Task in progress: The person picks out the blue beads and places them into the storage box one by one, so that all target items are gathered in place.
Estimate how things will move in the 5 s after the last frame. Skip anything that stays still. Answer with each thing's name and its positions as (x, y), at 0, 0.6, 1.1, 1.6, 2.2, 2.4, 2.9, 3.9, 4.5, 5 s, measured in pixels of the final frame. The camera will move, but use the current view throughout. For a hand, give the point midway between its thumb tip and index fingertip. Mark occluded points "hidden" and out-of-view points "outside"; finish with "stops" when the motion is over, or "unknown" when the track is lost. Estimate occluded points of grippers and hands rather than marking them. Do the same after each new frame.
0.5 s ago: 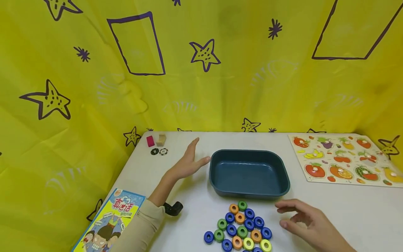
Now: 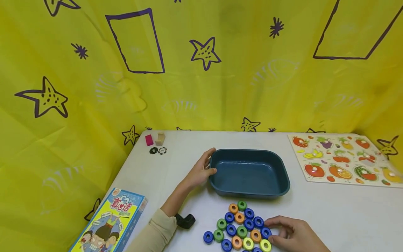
blue ring bead: (266, 232) (266, 227) (228, 172) (220, 179) stops
blue ring bead: (258, 222) (258, 222) (258, 222) (258, 222) (258, 222) (258, 222) (259, 223) (228, 176) (226, 180) (226, 180)
right hand: (269, 234) (268, 225) (233, 173) (222, 179) (238, 184) (257, 207) (261, 225) (230, 177) (229, 179) (248, 193)

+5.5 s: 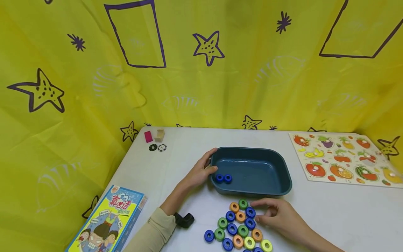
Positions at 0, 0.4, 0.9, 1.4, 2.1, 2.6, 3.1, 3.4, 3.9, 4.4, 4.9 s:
blue ring bead: (250, 212) (251, 212) (255, 203) (240, 174) (236, 179) stops
blue ring bead: (250, 223) (250, 223) (250, 223) (250, 223) (250, 223) (250, 223) (250, 223) (250, 223) (251, 223) (258, 200) (247, 177)
right hand: (256, 214) (255, 214) (260, 203) (244, 175) (240, 178) (259, 205) (256, 222) (256, 223) (255, 223) (264, 199) (252, 178)

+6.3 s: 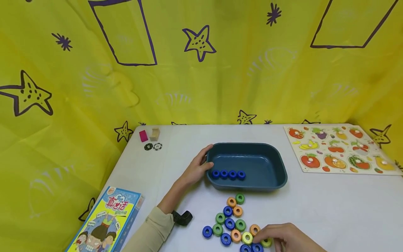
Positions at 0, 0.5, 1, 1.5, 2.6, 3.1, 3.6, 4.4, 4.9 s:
blue ring bead: (257, 248) (257, 249) (261, 221) (249, 165) (238, 167) stops
blue ring bead: (246, 248) (246, 248) (246, 248) (246, 248) (246, 248) (246, 248) (246, 248) (243, 246) (246, 238)
right hand: (263, 251) (260, 251) (265, 222) (253, 166) (241, 166) (251, 189) outside outside (250, 234)

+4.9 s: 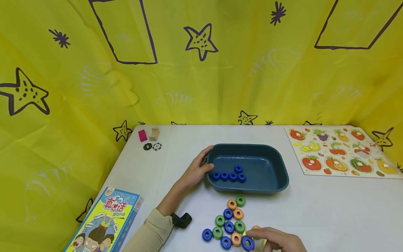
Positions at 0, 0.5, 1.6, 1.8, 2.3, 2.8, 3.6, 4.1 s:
blue ring bead: (247, 243) (237, 166) (229, 165) stops
blue ring bead: (225, 242) (225, 242) (225, 242) (225, 242) (225, 242) (225, 242) (226, 246) (222, 195)
right hand: (251, 239) (242, 170) (231, 165) (231, 166) (235, 177) (229, 241) (226, 250) (225, 197)

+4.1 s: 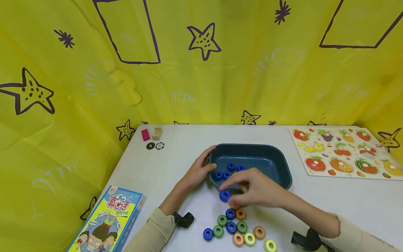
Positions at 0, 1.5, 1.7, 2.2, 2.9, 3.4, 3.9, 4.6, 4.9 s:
blue ring bead: (225, 195) (222, 165) stops
blue ring bead: (208, 234) (208, 234) (208, 234) (208, 234) (213, 215) (239, 159) stops
right hand: (228, 197) (222, 167) (217, 198) (208, 236) (215, 216) (241, 162) (244, 160) (242, 167) (233, 206)

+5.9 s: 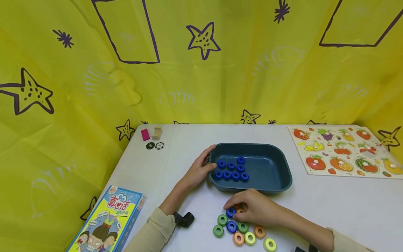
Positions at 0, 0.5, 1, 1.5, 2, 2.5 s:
blue ring bead: (230, 211) (244, 179) (248, 163) (250, 166) stops
right hand: (231, 215) (245, 181) (251, 164) (252, 166) (241, 205) unknown

